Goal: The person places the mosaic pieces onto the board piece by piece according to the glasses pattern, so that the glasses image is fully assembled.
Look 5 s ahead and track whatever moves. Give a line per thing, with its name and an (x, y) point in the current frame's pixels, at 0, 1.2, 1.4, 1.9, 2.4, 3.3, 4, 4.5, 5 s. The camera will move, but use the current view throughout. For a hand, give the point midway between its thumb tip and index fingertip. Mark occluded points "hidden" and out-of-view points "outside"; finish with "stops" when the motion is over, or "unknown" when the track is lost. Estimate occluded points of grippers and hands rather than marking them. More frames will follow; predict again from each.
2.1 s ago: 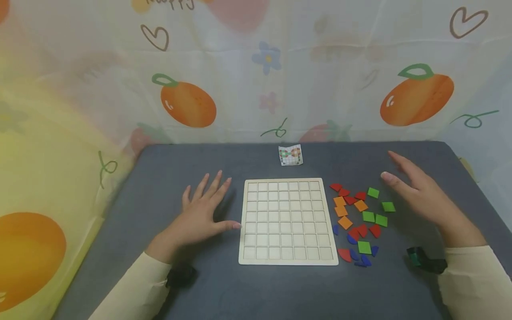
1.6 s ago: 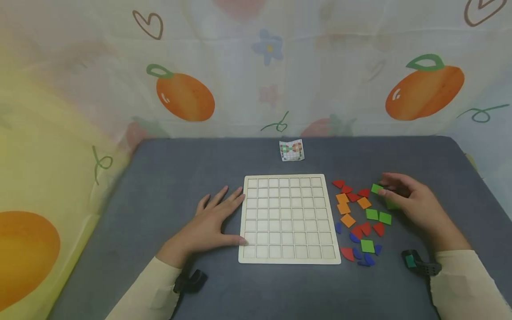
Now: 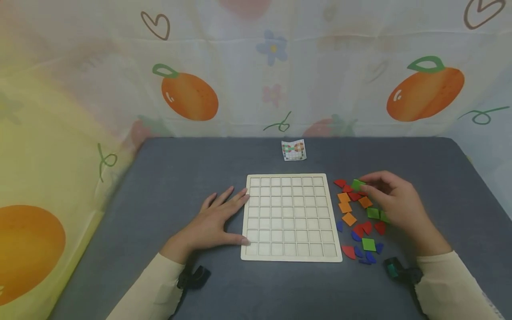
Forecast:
green square tile: (357, 185) (282, 185) (273, 186) (266, 187) stops
right hand: (354, 185) (279, 184) (270, 184) (261, 184) (261, 187) (276, 174) (313, 160) (334, 157) (341, 162)

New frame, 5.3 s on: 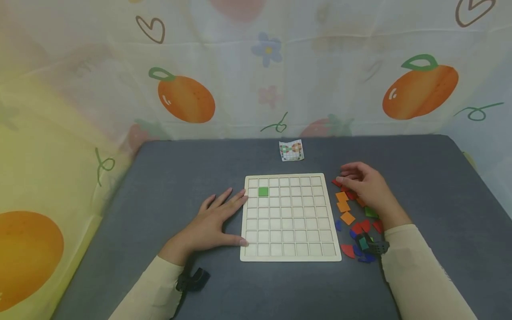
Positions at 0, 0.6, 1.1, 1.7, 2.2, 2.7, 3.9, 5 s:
red quarter-circle tile: (337, 182) (338, 180) (336, 178) (329, 174) (314, 179) (290, 191) (256, 190) (251, 192)
right hand: (332, 173) (331, 181) (331, 175) (325, 170) (310, 176) (286, 189) (252, 187) (247, 191)

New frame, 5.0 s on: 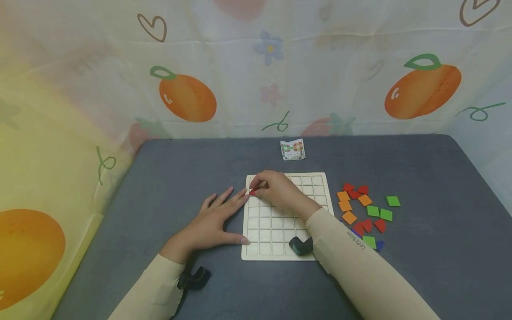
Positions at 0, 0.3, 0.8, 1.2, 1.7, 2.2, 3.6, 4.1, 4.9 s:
right hand: (248, 190) (249, 191) (249, 192) (248, 188) (249, 190) (250, 186) (248, 186) (247, 176) (282, 163)

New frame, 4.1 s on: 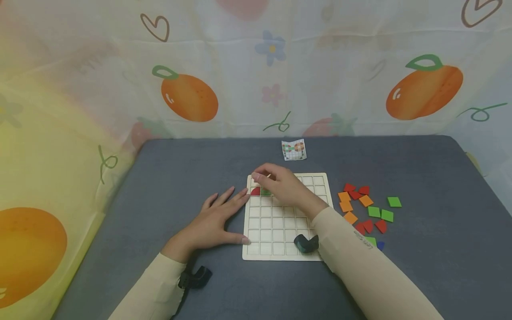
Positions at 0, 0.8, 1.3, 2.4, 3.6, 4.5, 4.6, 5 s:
red quarter-circle tile: (364, 190) (364, 190) (364, 190) (364, 190) (365, 188) (364, 182) (363, 180) (351, 180)
right hand: (248, 176) (284, 163) (314, 165) (364, 175) (357, 188) (356, 182) (355, 181) (344, 179)

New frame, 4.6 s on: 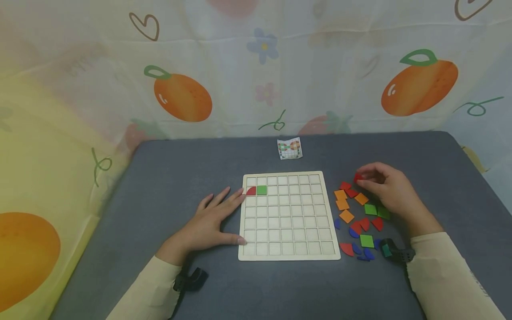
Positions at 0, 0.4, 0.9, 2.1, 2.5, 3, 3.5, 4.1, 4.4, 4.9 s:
red quarter-circle tile: (358, 178) (346, 178) (329, 181) (275, 186) (272, 189) stops
right hand: (350, 178) (339, 177) (323, 180) (270, 184) (267, 185) (266, 184) (269, 178) (303, 167) (327, 166) (362, 171)

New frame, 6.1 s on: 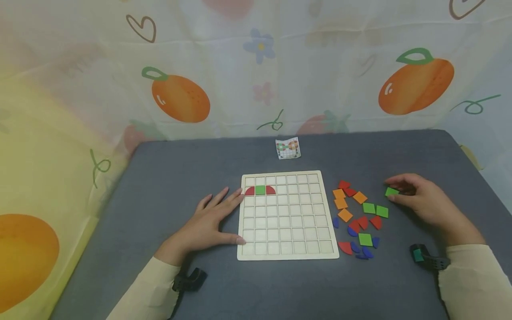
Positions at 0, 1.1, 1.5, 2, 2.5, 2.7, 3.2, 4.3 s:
green square tile: (392, 191) (368, 188) (354, 187) (322, 193) (286, 191) (271, 194) (251, 200) (248, 200)
right hand: (379, 189) (364, 183) (350, 185) (318, 191) (284, 190) (268, 193) (247, 198) (244, 197)

